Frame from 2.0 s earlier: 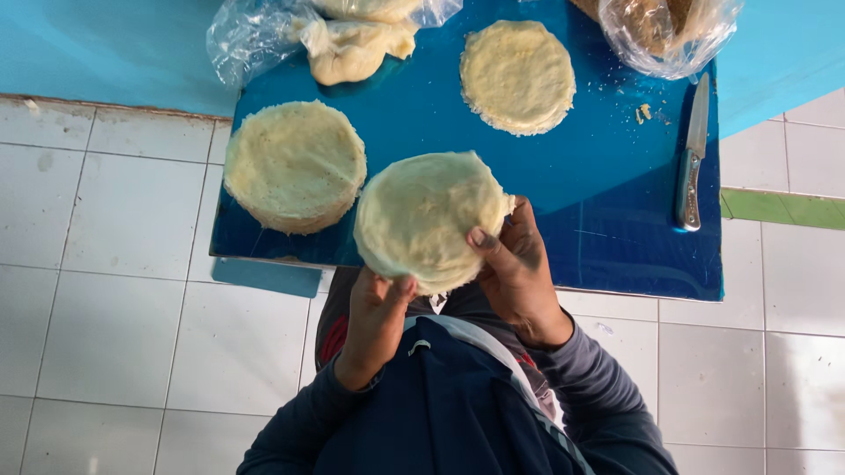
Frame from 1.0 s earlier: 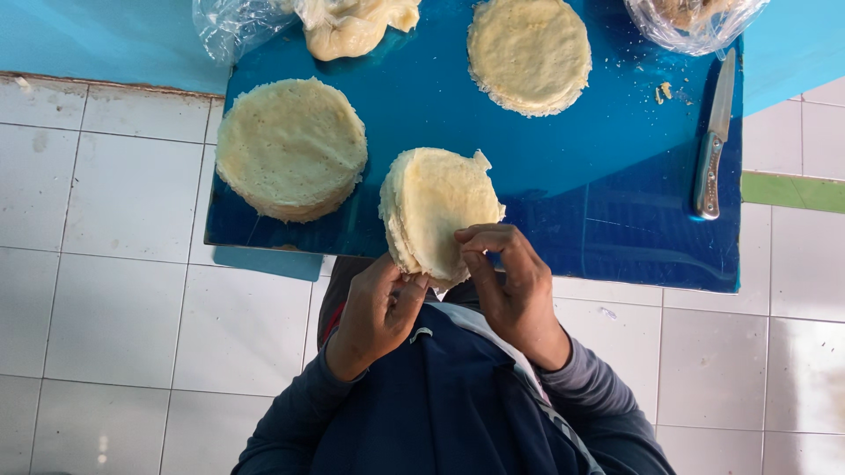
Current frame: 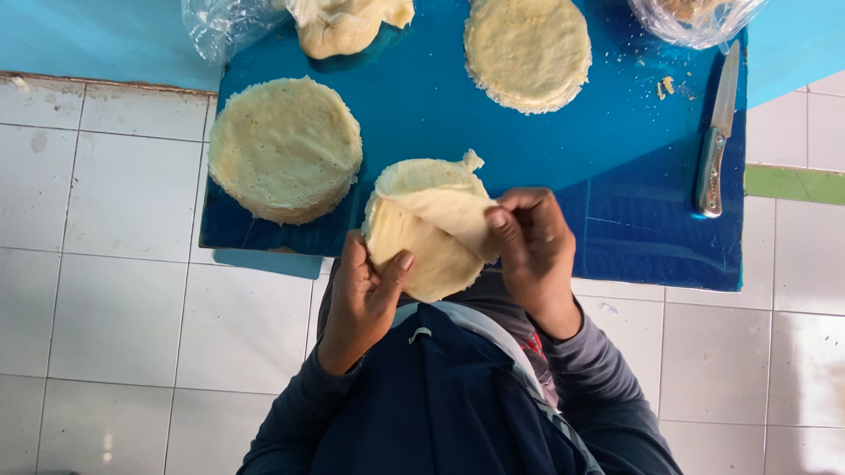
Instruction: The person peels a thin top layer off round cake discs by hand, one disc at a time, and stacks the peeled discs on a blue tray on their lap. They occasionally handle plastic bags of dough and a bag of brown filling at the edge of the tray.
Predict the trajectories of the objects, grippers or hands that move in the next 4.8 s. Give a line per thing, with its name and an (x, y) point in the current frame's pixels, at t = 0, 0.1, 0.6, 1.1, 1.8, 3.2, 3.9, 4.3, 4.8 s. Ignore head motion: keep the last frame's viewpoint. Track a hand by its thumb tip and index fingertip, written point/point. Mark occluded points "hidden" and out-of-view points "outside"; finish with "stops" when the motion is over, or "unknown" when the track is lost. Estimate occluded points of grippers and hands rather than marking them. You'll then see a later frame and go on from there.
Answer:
stack of thin round pastry sheets: (420, 248) (416, 241) (418, 227) (388, 214) stops
small stack of thin round pastry sheets: (442, 211) (457, 198) (536, 167) (443, 202) (460, 200) (439, 221) (440, 224) (444, 233) (443, 226)
left hand: (405, 261)/(393, 242) (394, 257)/(382, 235) (375, 244)/(349, 207) (320, 248)/(413, 228) (400, 238)/(422, 199) (429, 276)/(415, 224) (421, 272)/(414, 221) (426, 264)/(412, 227) (427, 253)/(418, 237)
right hand: (494, 213)/(503, 208) (513, 197)/(519, 194) (622, 152)/(616, 153) (475, 284)/(489, 276) (502, 191)/(517, 165) (461, 261)/(460, 257) (468, 239)/(470, 227) (482, 241)/(476, 230) (423, 284)/(443, 241)

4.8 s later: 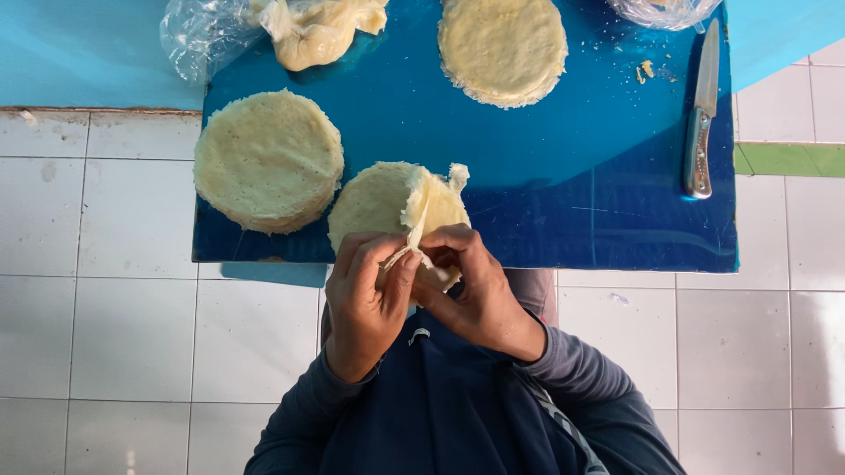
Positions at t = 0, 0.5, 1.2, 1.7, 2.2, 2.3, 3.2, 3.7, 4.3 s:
small stack of thin round pastry sheets: (430, 224) (414, 209) (431, 209) (385, 228) (379, 238) (369, 242) (377, 246) (373, 245) (414, 213)
thin round pastry sheet: hidden (445, 219) (463, 219) (459, 224) (531, 172) (583, 116) (502, 31) (506, 49) (501, 47)
left hand: (415, 252)/(404, 236) (395, 220)/(378, 210) (408, 221)/(398, 208) (328, 216)/(333, 205) (310, 222)/(320, 209) (312, 224)/(322, 209) (332, 235)/(335, 218) (328, 230)/(331, 218) (391, 173)/(378, 139)
right hand: (415, 283)/(431, 239) (474, 193)/(470, 174) (468, 200)/(472, 183) (484, 188)/(473, 189) (575, 119)/(554, 123) (615, 69)/(593, 76) (493, 48)/(496, 3) outside outside

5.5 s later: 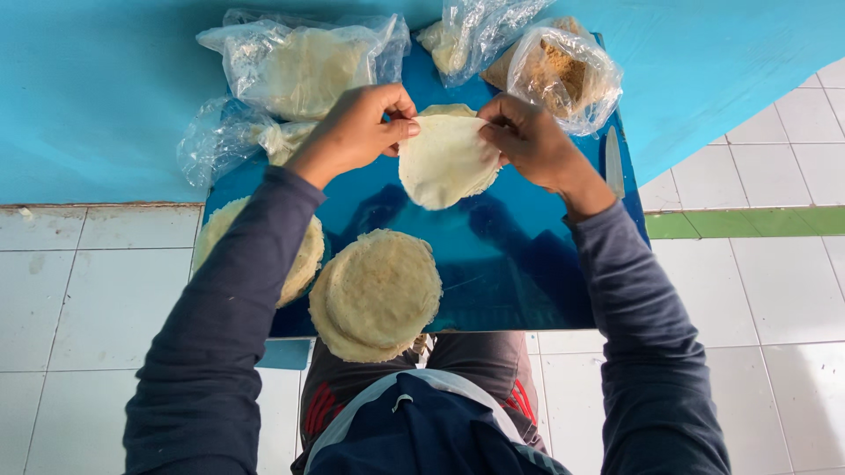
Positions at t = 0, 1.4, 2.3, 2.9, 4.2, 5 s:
small stack of thin round pastry sheets: (382, 288) (382, 288) (384, 284) (386, 218) (357, 258) (378, 271)
thin round pastry sheet: (448, 160) (449, 153) (437, 146) stops
left hand: (419, 124)/(412, 122) (425, 116)/(427, 111) (349, 257)/(342, 239) (360, 265)/(362, 249) (361, 276)/(375, 261) (395, 299)/(395, 276)
right hand: (482, 133)/(480, 129) (486, 130)/(486, 127) (402, 259)/(405, 236) (399, 177)/(404, 153) (385, 281)/(378, 254) (400, 272)/(402, 255)

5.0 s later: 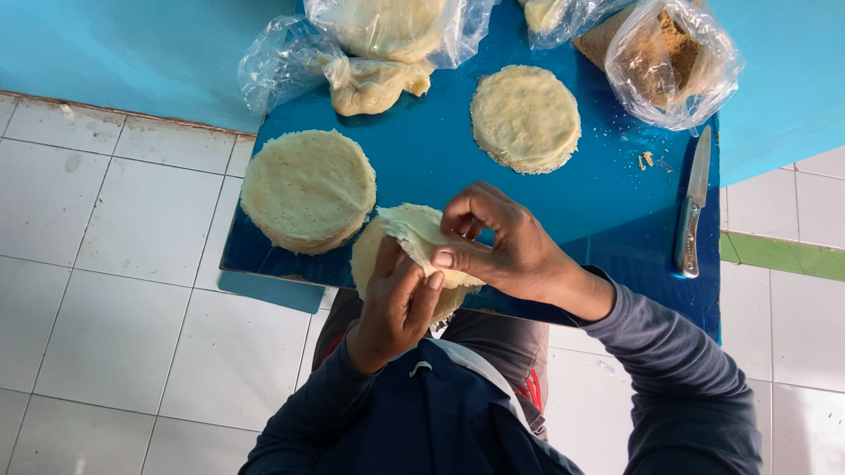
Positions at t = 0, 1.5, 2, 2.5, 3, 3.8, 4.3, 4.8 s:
small stack of thin round pastry sheets: (425, 243) (422, 248) (402, 226) (393, 233) (397, 238) (429, 224) (439, 210) (434, 227)
thin round pastry sheet: hidden (470, 247) (484, 226) (643, 157) (534, 105) (527, 116) stops
left hand: (435, 275)/(440, 250) (411, 267)/(396, 256) (361, 236)/(353, 226) (358, 231)/(354, 209) (364, 235)/(361, 223) (392, 218)/(403, 198) (428, 245)/(429, 214) (431, 253)/(420, 242)
right hand: (448, 248)/(452, 230) (487, 234)/(487, 222) (521, 199)/(512, 185) (691, 114)/(673, 111) (516, 136)/(512, 121) (455, 212)/(458, 186) (437, 261)/(452, 234) (460, 244)/(456, 238)

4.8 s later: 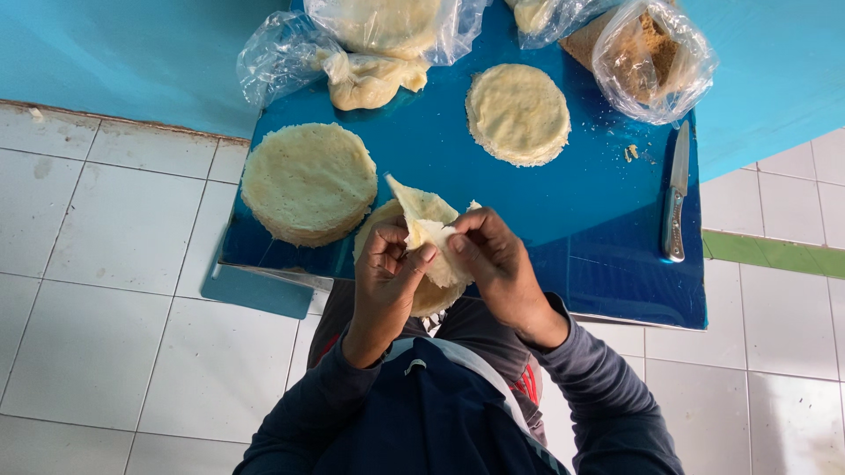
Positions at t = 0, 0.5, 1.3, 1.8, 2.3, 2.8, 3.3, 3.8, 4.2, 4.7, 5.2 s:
small stack of thin round pastry sheets: (426, 227) (425, 238) (411, 225) (390, 252) (392, 253) (391, 253) (429, 232) (433, 232) (432, 233) (436, 236) (434, 249)
thin round pastry sheet: hidden (459, 242) (507, 212) (657, 96) (529, 104) (520, 108) (519, 115) stops
left hand: (428, 250)/(416, 239) (420, 253)/(408, 244) (362, 241)/(349, 230) (349, 243)/(342, 227) (359, 250)/(350, 237) (357, 249)/(347, 236) (386, 243)/(400, 210) (414, 253)/(409, 222) (424, 259)/(411, 234) (436, 275)/(422, 258) (429, 272)/(422, 241)
right hand: (456, 240)/(451, 235) (453, 228)/(451, 220) (571, 174)/(561, 178) (672, 64)/(667, 65) (506, 128)/(510, 119) (479, 146)/(486, 120) (447, 286)/(447, 235) (448, 259)/(449, 244) (451, 274)/(449, 263) (448, 296)/(457, 266) (468, 255)/(460, 239)

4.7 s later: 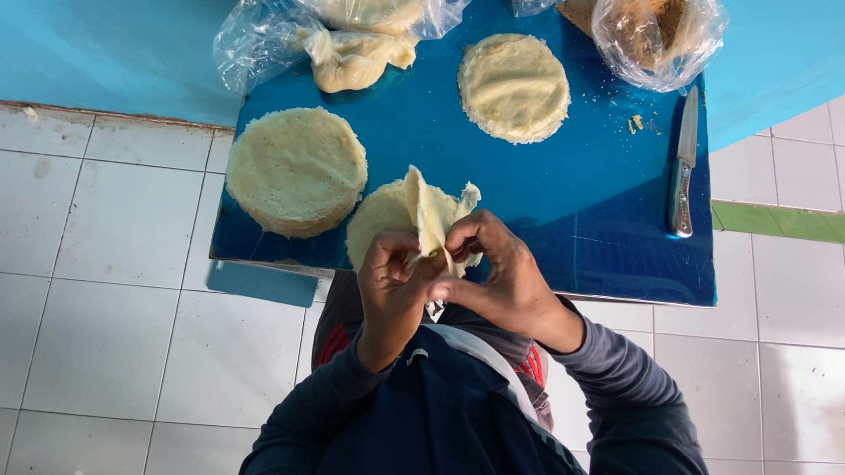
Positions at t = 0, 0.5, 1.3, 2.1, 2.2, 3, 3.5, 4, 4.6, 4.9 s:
small stack of thin round pastry sheets: (432, 220) (431, 234) (396, 240) (360, 256) (360, 257) (384, 228) (413, 217) (398, 229) (387, 218) (388, 229)
thin round pastry sheet: hidden (466, 247) (484, 210) (531, 44) (522, 70) (515, 80) stops
thin round pastry sheet: hidden hidden hidden hidden hidden hidden hidden (450, 168) (558, 101) outside
left hand: (434, 260)/(419, 243) (426, 257)/(418, 226) (351, 237)/(345, 223) (329, 249)/(322, 223) (331, 251)/(324, 224) (333, 236)/(346, 211) (383, 225)/(396, 201) (354, 231)/(368, 207) (339, 235)/(347, 207) (342, 238)/(351, 209)
right hand: (445, 282)/(454, 250) (465, 238)/(457, 222) (534, 171)/(520, 183) (518, 79)/(506, 68) (509, 93)/(500, 79) (459, 147)/(469, 106) (426, 225)/(430, 211) (485, 123)/(472, 123) (623, 50)/(615, 47) (566, 28)/(556, 19)

